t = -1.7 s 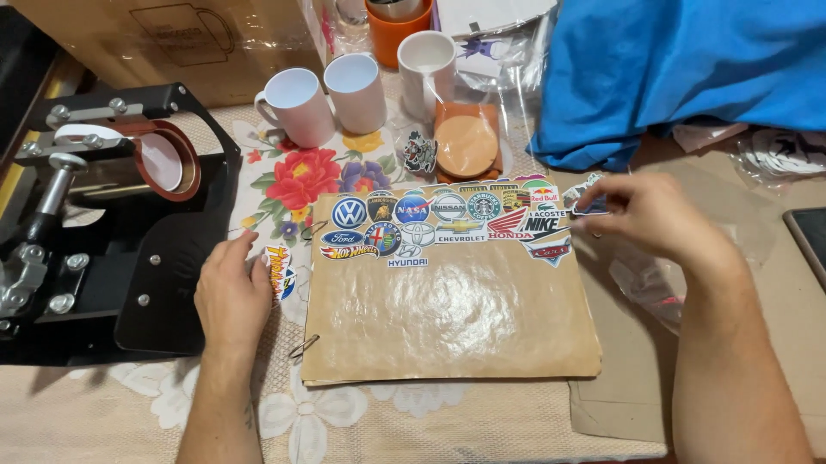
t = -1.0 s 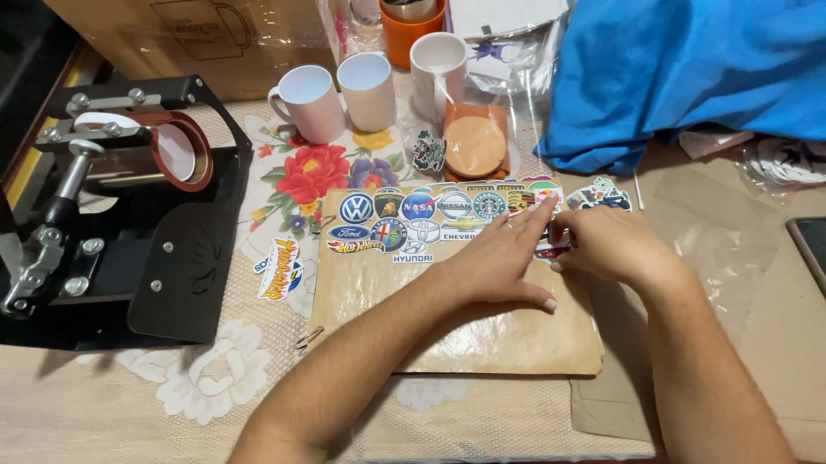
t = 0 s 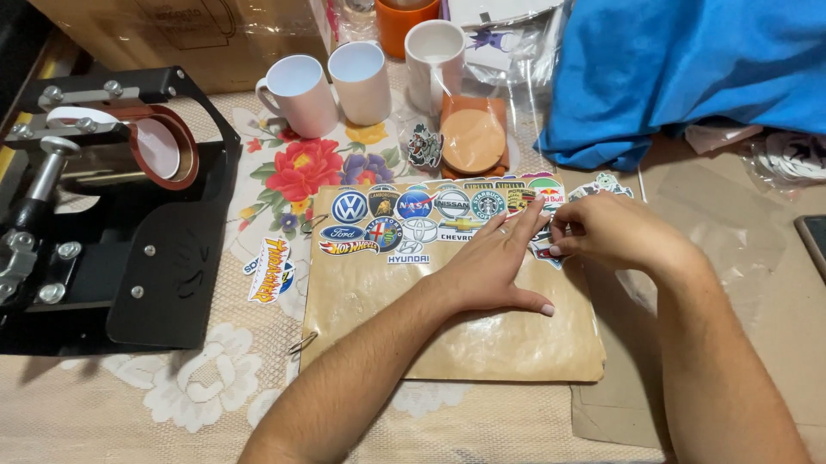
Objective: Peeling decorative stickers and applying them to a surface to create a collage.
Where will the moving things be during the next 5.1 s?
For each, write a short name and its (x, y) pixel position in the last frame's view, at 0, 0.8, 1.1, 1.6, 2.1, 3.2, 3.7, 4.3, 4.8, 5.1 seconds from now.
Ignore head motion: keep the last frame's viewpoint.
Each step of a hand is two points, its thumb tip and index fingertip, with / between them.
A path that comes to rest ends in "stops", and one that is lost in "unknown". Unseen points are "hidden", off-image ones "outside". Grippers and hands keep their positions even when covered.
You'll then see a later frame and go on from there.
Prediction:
red Cars logo sticker: (547, 254) (538, 216) (484, 267) (447, 266) (454, 261) (453, 261) (454, 277) (449, 271) (457, 264) (456, 261)
left hand: (552, 316)/(544, 198) (510, 240)/(536, 195) (439, 231)/(480, 254) (437, 263)/(447, 260) (454, 280)/(458, 257) (447, 280)/(454, 257) (449, 282)/(461, 265) (446, 274)/(454, 254) (447, 283)/(458, 267) (443, 285)/(456, 270)
right hand: (563, 247)/(572, 252) (561, 210)/(565, 221) (507, 257)/(503, 282) (465, 275)/(463, 265) (464, 266)/(463, 269) (462, 267)/(460, 268) (463, 271)/(465, 271) (467, 264)/(462, 261) (459, 270)/(465, 259) (468, 272)/(463, 271)

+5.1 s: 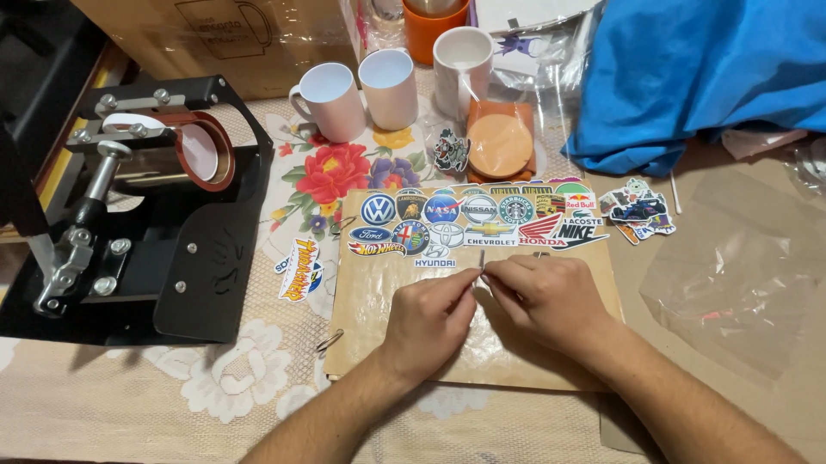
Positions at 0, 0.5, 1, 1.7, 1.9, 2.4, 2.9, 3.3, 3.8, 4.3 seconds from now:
red Cars logo sticker: (481, 266) (480, 277) (478, 265) (482, 270) (565, 206) (589, 205) (636, 199) stops
Chevrolet logo sticker: (490, 235) (490, 235) (490, 235) (490, 235) (490, 235) (490, 235) (490, 235) (477, 238) (479, 231) (494, 205)
left hand: (468, 288)/(481, 274) (472, 282)/(485, 267) (468, 277)/(471, 263) (456, 293)/(471, 272) (460, 287)/(476, 265) (499, 317)/(493, 335) (510, 333)/(505, 297) stops
right hand: (493, 276)/(488, 275) (495, 273)/(485, 266) (522, 238)/(519, 260) (498, 273)/(500, 283) (581, 210)/(585, 219) (579, 214)/(588, 204) (491, 252)/(491, 221) (460, 247)/(495, 237) (484, 235)/(499, 244) (511, 211)/(509, 208)

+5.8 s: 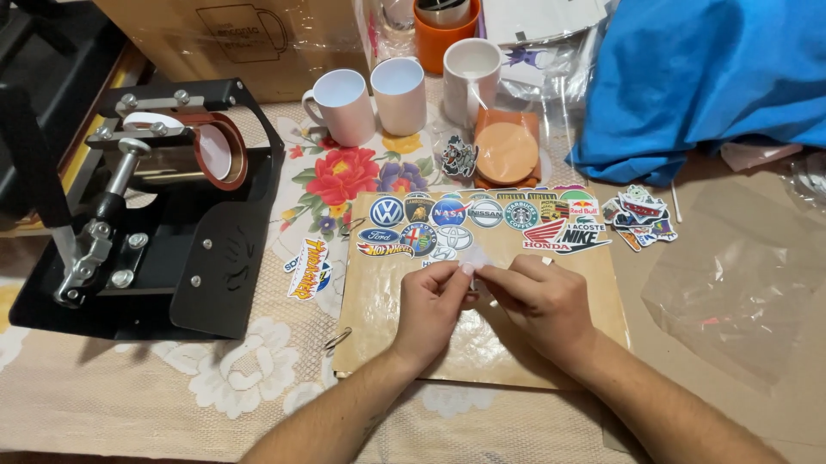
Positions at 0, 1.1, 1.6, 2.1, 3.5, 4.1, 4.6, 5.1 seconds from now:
Chevrolet logo sticker: (474, 264) (472, 266) (475, 272) (480, 264) (487, 267) (493, 262) (480, 270) (487, 263)
left hand: (469, 267)/(480, 273) (458, 266)/(475, 274) (461, 270)/(474, 279) (472, 272)/(484, 265) (478, 274)/(488, 270) (478, 274)/(470, 271) (477, 280)/(469, 280) (484, 279)/(475, 271)
right hand: (491, 275)/(479, 271) (497, 280)/(482, 276) (491, 281)/(488, 278) (486, 275)/(485, 273) (494, 269)/(496, 266) (499, 260)/(489, 263) (485, 280)/(477, 278) (493, 273)/(481, 274)

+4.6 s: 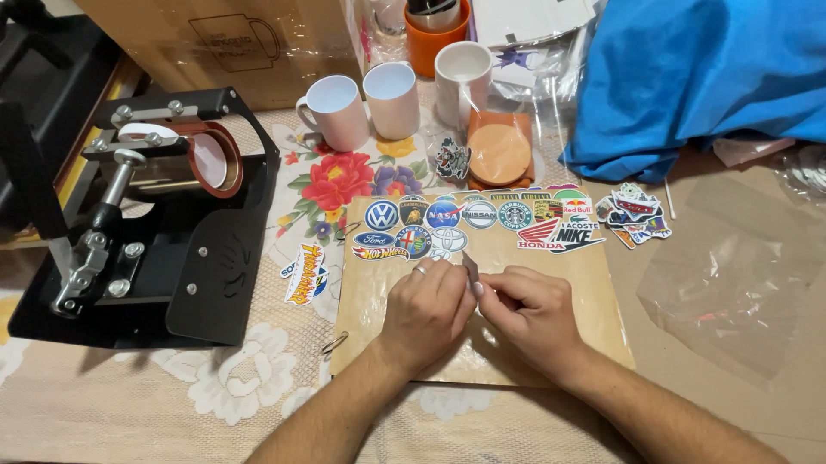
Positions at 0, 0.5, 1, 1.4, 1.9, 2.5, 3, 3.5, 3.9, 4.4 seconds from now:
left hand: (470, 282)/(461, 282) (476, 282)/(467, 273) (467, 283)/(465, 286) (471, 277)/(483, 263) (478, 279)/(479, 277) (479, 284)/(480, 278) (463, 268)/(472, 268) (474, 278)/(480, 269) (471, 279)/(481, 274) (465, 270)/(473, 266)
right hand: (478, 282)/(470, 281) (485, 275)/(473, 276) (482, 282)/(472, 287) (495, 262)/(483, 274) (488, 278)/(482, 284) (491, 273)/(485, 283) (490, 269)/(495, 245) (493, 276)/(491, 276) (491, 274)/(490, 270) (488, 278)/(486, 278)

